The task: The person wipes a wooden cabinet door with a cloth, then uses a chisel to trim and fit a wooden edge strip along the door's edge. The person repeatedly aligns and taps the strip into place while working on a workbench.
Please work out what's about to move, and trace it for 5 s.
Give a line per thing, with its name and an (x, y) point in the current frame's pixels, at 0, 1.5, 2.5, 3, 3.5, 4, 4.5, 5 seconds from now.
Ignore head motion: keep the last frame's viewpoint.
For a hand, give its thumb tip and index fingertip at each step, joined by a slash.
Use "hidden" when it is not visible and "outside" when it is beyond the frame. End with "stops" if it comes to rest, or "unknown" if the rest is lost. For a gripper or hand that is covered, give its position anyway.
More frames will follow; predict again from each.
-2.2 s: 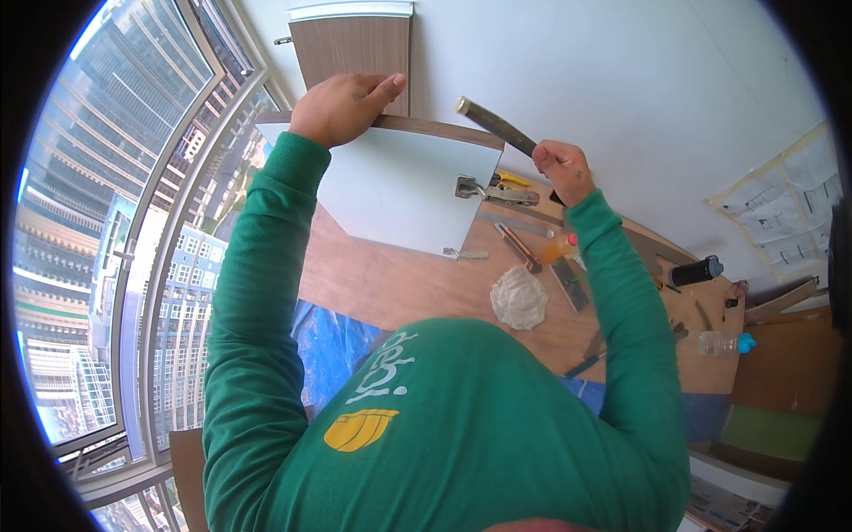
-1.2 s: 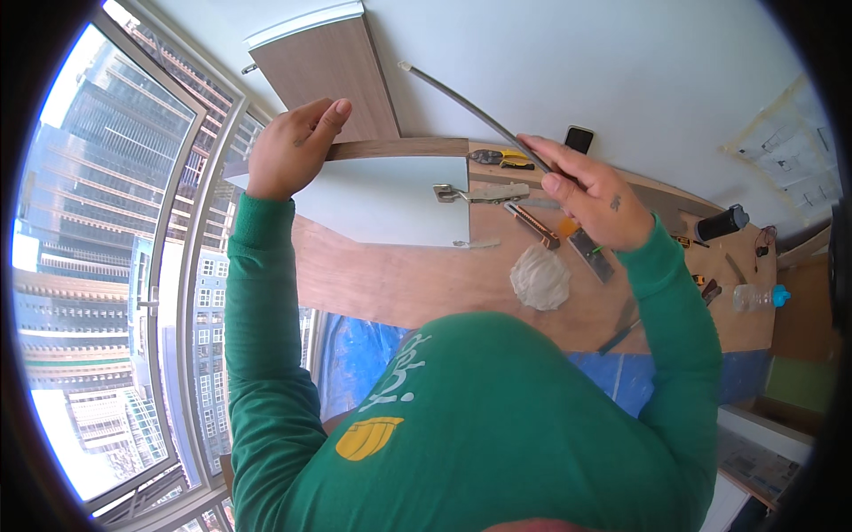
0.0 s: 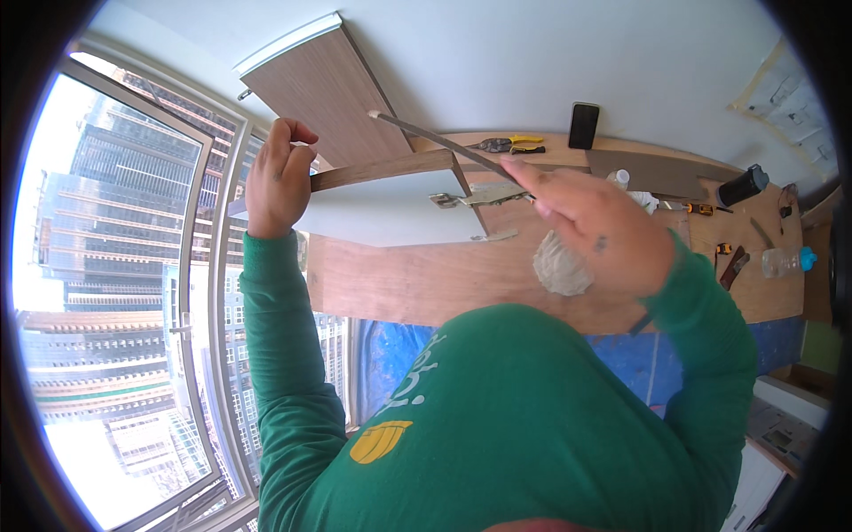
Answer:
white cabinet door with wood edge and hinges: (377, 206) (409, 200) (380, 198) stops
long flat metal file: (493, 165) (583, 117) (432, 124) (443, 120) (424, 124) (426, 133) (448, 131) (467, 123)
left hand: (299, 148)/(305, 141) (432, 156)/(447, 138) (360, 121)/(371, 123) (364, 106)/(374, 108) stops
right hand: (547, 203)/(504, 150) (593, 149)/(571, 134) (452, 118)/(481, 145) (460, 111)/(473, 137) (445, 110)/(470, 136) (445, 125)/(465, 145) (454, 123)/(475, 145) (472, 116)/(491, 140)

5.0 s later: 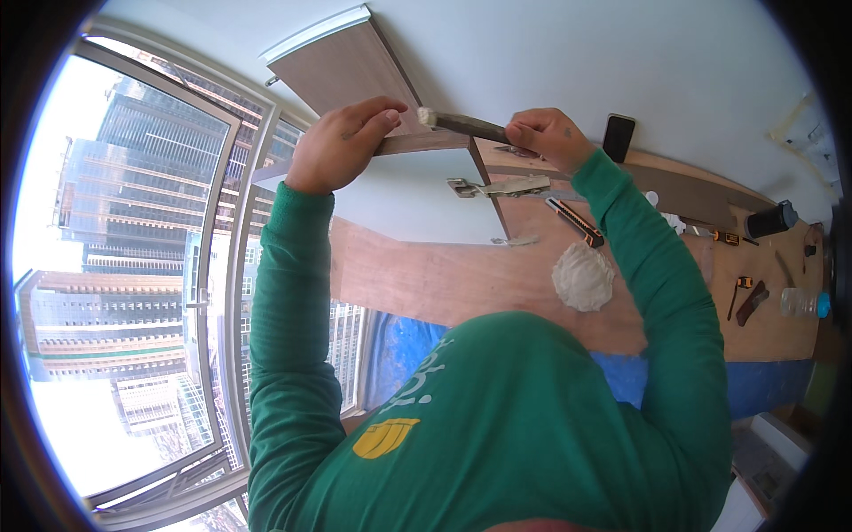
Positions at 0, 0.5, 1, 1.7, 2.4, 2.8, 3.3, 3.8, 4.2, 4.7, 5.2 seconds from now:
white cabinet door with wood edge and hinges: (397, 196) (399, 191) (398, 188) (406, 192) (409, 185) (410, 183) (408, 187) (419, 189) (392, 195) (388, 199) (456, 208)
long flat metal file: (493, 132) (502, 127) (503, 118) (461, 136) (506, 125) (506, 127) (523, 123) (621, 262) (629, 292) stops
left hand: (387, 112)/(397, 111) (388, 108)/(398, 108) (390, 105)/(397, 106) (384, 110)/(394, 112) (384, 105)/(391, 107) (385, 104)/(395, 108) (383, 105)/(392, 109) (465, 163)/(460, 136) (461, 180)/(462, 154) (465, 166)/(451, 178) (474, 158)/(464, 155)
right hand: (497, 126)/(517, 151) (504, 123)/(523, 149) (506, 119)/(521, 146) (469, 129)/(480, 149) (496, 128)/(509, 145) (496, 128)/(501, 144) (521, 122)/(524, 142) (625, 267)/(618, 291) (617, 315)/(615, 324) (613, 317)/(623, 313) (613, 314)/(622, 310)

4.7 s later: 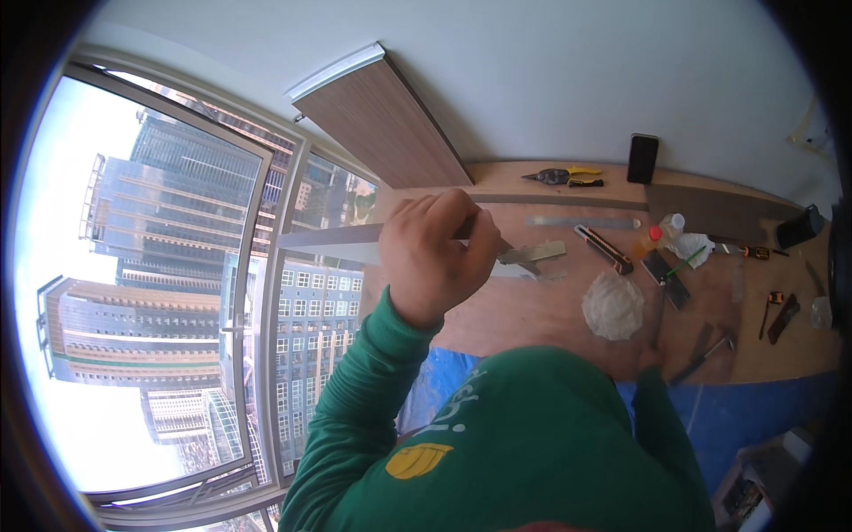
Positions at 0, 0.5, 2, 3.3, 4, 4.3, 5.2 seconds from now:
white cabinet door with wood edge and hinges: (406, 249) (473, 255) (479, 262) (430, 239) (452, 224) (448, 221) (432, 256)
long flat metal file: (658, 319) (657, 320) (656, 336) stops
chisel with black and orange handle: (747, 251) (747, 251) (747, 251) (747, 251) (739, 242) (739, 250) (666, 357)
left hand: (479, 214)/(466, 226) (489, 206)/(479, 202) (476, 172)/(458, 191) (417, 126)/(426, 134) (426, 109)/(434, 148) (434, 126)/(437, 146) (489, 185)/(453, 194)
right hand: (645, 341)/(655, 336) (645, 340)/(654, 335) (594, 394)/(590, 403) (736, 253)/(740, 254) (719, 263)/(722, 252) (723, 266)/(724, 257) (687, 285)/(671, 282)

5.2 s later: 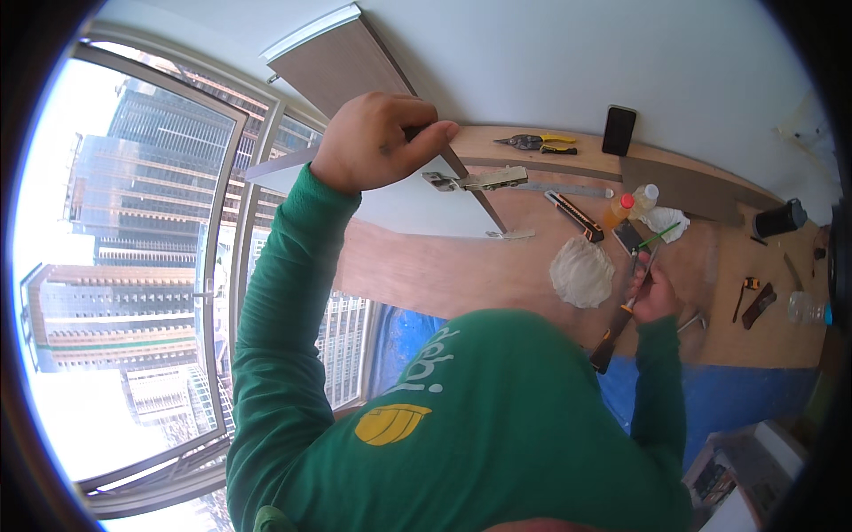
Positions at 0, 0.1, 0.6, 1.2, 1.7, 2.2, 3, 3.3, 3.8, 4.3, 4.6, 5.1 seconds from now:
chisel with black and orange handle: (631, 301) (621, 311) (614, 340) (471, 225) (460, 218) (458, 217) (457, 217) (456, 217) (454, 217) (455, 221) (456, 217) (455, 213)
left hand: (449, 129)/(413, 140) (447, 132)/(410, 143) (458, 156)/(425, 117) (455, 203)/(413, 131) (454, 199)/(409, 143) (453, 198)/(406, 149) (454, 197)/(406, 149) (454, 195)/(406, 150) (454, 193)/(406, 153) (454, 196)/(406, 152) (453, 191)/(406, 151) (454, 184)/(403, 158)
right hand: (659, 258)/(643, 254) (649, 264)/(633, 262) (611, 284)/(609, 266) (457, 226)/(459, 172) (445, 219)/(445, 165) stops

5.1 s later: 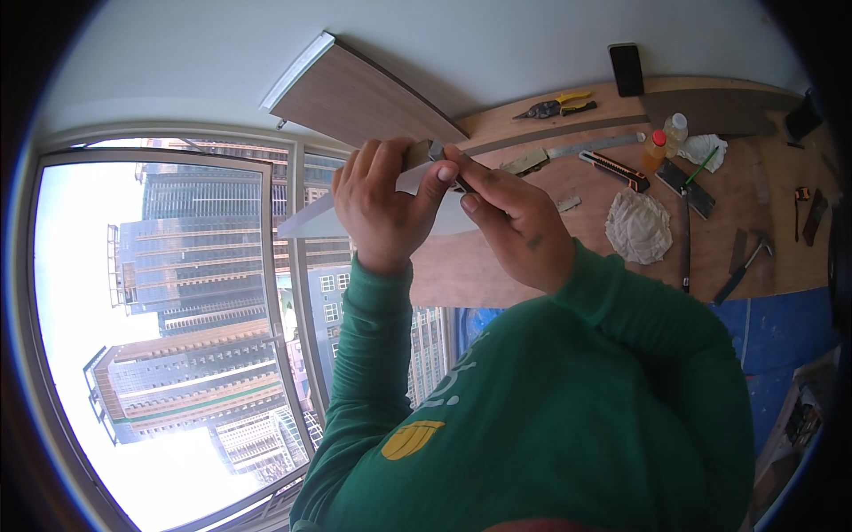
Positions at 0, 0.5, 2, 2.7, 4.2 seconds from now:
white cabinet door with wood edge and hinges: (417, 196) (418, 194) (416, 195) (418, 194) (389, 213)
chisel with black and orange handle: (481, 196) (484, 197) (478, 192) (512, 206) (620, 232)
left hand: (468, 166)/(412, 157) (471, 171)/(413, 152) (464, 163)/(413, 157) (458, 156)/(416, 148) (438, 163)/(436, 153)
right hand: (469, 202)/(449, 150) (469, 202)/(452, 151) (465, 194)/(447, 142) (482, 179)/(473, 125) (614, 175)/(617, 130)

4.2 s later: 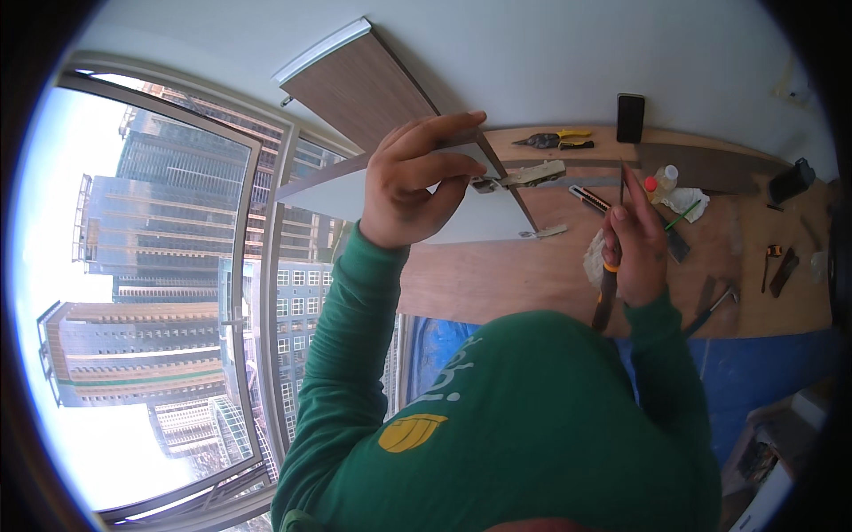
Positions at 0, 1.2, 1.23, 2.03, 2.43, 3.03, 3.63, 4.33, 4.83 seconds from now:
white cabinet door with wood edge and hinges: (413, 202) (401, 213) (400, 211) (440, 201) (446, 198) (460, 200) (475, 205) (451, 197) (449, 195)
chisel with black and orange handle: (612, 259) (617, 281) (616, 280) (643, 290) (643, 296) (644, 294) (676, 284) (690, 257) (690, 266)
left hand: (471, 165)/(473, 155) (478, 174)/(467, 166) (475, 173)/(463, 163) (468, 152)/(465, 134) (461, 102)/(455, 131) (469, 138)/(462, 135) (440, 117)/(440, 122) (378, 86)/(380, 76) (366, 78)/(381, 94)
right hand: (617, 208)/(622, 170) (623, 233)/(628, 204) (622, 233)/(627, 204) (664, 248)/(661, 243) (663, 257)/(656, 253) (653, 263)/(647, 263) (692, 259)/(689, 263) (682, 248)/(696, 240) (689, 259)/(686, 270)

